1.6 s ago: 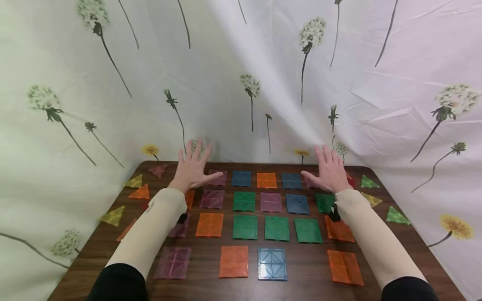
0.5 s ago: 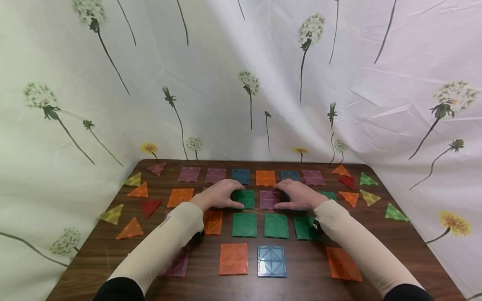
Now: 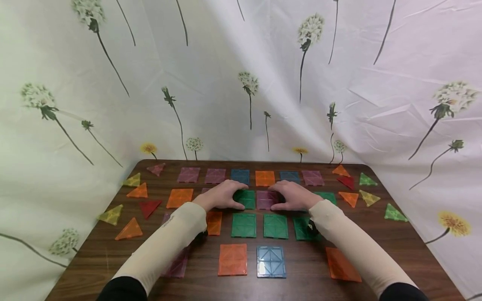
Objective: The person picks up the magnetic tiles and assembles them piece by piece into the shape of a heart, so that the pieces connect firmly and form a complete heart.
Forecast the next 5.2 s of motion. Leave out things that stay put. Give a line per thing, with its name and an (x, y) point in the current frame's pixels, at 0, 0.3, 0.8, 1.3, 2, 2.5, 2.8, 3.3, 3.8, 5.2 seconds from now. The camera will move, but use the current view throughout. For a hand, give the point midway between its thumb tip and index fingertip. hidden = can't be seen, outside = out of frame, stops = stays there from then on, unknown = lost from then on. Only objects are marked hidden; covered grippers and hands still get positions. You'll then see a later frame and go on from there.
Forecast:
green square tile: (276, 226) (276, 226) (276, 226) (274, 226) (272, 225) (269, 222) stops
right hand: (260, 198) (259, 198) (262, 199) (268, 222) (266, 227) (264, 224) (263, 222) (262, 218) (261, 216) (259, 207)

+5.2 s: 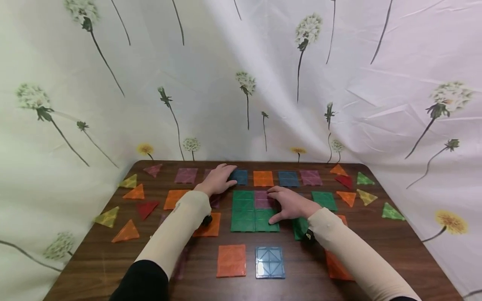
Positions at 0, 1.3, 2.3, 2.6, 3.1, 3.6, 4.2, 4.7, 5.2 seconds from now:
right hand: (257, 208) (257, 208) (260, 190) (260, 180) (255, 176) (257, 175) (259, 171) (263, 170) (266, 176)

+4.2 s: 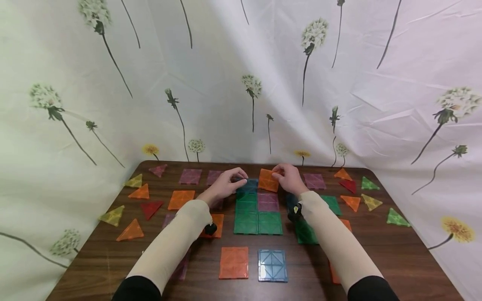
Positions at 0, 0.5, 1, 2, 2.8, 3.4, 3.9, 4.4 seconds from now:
left hand: (237, 180) (237, 180) (237, 180) (237, 180) (232, 173) (211, 176) (212, 170) (216, 171)

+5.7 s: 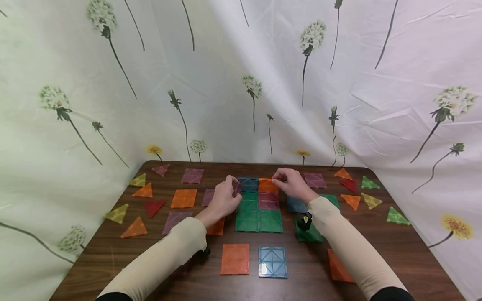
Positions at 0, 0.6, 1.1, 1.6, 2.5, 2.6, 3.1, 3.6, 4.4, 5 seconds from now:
blue square tile: hidden hidden hidden (288, 180) (292, 180) (292, 180) (296, 179) (297, 181) (282, 196) (280, 192)
right hand: (262, 181) (262, 182) (263, 180) (277, 175) (283, 178) (284, 176) (288, 173) (290, 176) (272, 192) (268, 187)

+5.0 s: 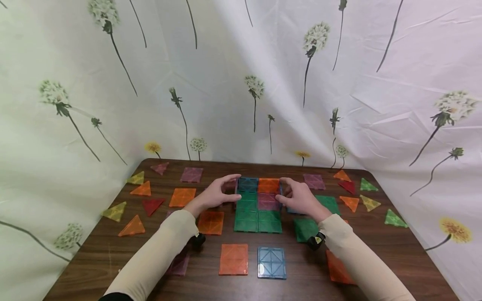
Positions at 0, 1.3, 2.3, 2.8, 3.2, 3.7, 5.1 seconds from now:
green square tile: (247, 200) (247, 187) stops
purple square tile: (268, 201) (267, 188) stops
green square tile: (270, 221) (268, 206) stops
green square tile: (246, 220) (246, 205) stops
blue square tile: (248, 184) (248, 172) stops
orange square tile: (268, 185) (267, 173) stops
purple square tile: (236, 190) (238, 174) stops
blue square tile: (280, 192) (279, 180) stops
purple square tile: (191, 175) (197, 174) (195, 173) (205, 171) (213, 178) (224, 195) (235, 194)
left hand: (231, 185) (195, 173) (184, 168) (198, 165) (206, 173) (218, 188) (228, 182)
right hand: (268, 188) (265, 175) (266, 174) (266, 175) (265, 175) (266, 175) (270, 173)

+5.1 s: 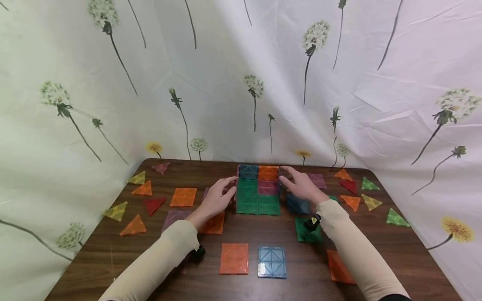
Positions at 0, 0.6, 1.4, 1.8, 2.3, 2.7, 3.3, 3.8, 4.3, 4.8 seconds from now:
purple square tile: (317, 180) (311, 179) (312, 177) (309, 176) (301, 185) (290, 198) (280, 196) (281, 194) stops
right hand: (270, 172) (300, 176) (305, 173) (302, 174) (295, 184) (284, 194) (273, 197) (272, 195) (269, 186) (268, 183)

